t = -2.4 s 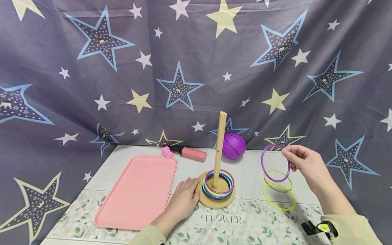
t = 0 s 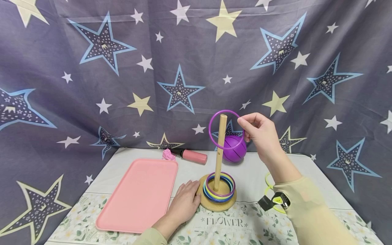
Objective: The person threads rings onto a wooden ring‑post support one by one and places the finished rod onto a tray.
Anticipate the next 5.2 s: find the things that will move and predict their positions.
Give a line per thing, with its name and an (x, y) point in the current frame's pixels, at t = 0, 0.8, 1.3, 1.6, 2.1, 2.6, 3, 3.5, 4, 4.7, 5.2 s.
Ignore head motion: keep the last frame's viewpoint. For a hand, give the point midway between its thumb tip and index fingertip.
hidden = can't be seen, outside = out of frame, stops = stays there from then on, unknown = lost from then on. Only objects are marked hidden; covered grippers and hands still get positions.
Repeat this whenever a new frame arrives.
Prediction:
purple plastic ring: (227, 130) (225, 135) (224, 144) (223, 148) (223, 155) (222, 163) (222, 169) (222, 177) (222, 181) (221, 182) (220, 184)
right hand: (235, 121) (233, 127) (231, 136) (230, 140) (229, 147) (228, 155) (228, 161) (227, 168) (227, 172) (226, 174) (227, 175)

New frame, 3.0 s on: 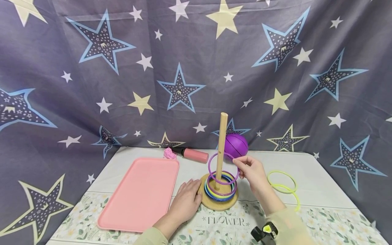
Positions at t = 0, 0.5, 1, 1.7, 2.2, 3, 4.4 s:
purple plastic ring: (224, 168) (223, 176) (223, 180) stops
right hand: (230, 160) (228, 167) (228, 171) (228, 173) (228, 174) (227, 174) (259, 169)

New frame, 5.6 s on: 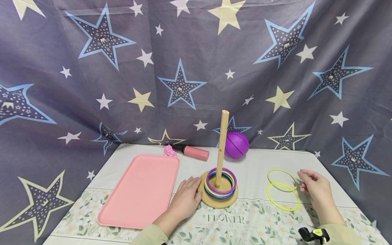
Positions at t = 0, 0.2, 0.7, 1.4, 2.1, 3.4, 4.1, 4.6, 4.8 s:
right hand: (294, 171) (297, 173) (299, 176) (296, 178) (292, 179) (289, 181) (291, 182) (292, 178) (291, 175)

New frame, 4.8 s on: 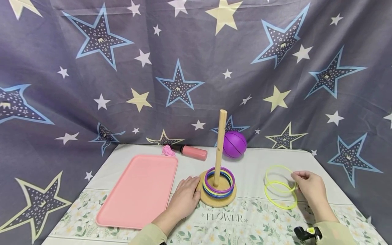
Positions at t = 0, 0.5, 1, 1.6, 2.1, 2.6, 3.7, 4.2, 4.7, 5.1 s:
yellow plastic ring: (281, 180) (278, 172) (274, 161) (270, 149) (264, 140) (255, 131) (230, 123) (227, 126) (226, 132) (225, 137)
right hand: (289, 174) (286, 166) (282, 153) (278, 140) (272, 131) (262, 123) (239, 115) (235, 119) (233, 125) (232, 129)

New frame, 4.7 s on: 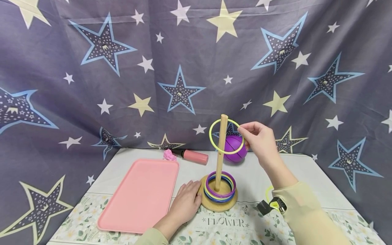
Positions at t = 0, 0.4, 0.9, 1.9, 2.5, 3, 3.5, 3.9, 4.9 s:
yellow plastic ring: (227, 136) (226, 140) (225, 147) (223, 164) (222, 172) (221, 179) (221, 181) stops
right hand: (234, 129) (233, 133) (232, 140) (229, 155) (227, 164) (226, 170) (226, 173) stops

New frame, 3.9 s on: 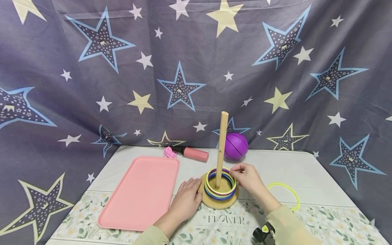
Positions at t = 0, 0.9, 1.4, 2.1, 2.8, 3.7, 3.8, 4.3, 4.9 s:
right hand: (226, 172) (227, 172) (231, 168) (246, 167) (267, 170) (288, 179) (289, 179) (290, 183) (286, 187)

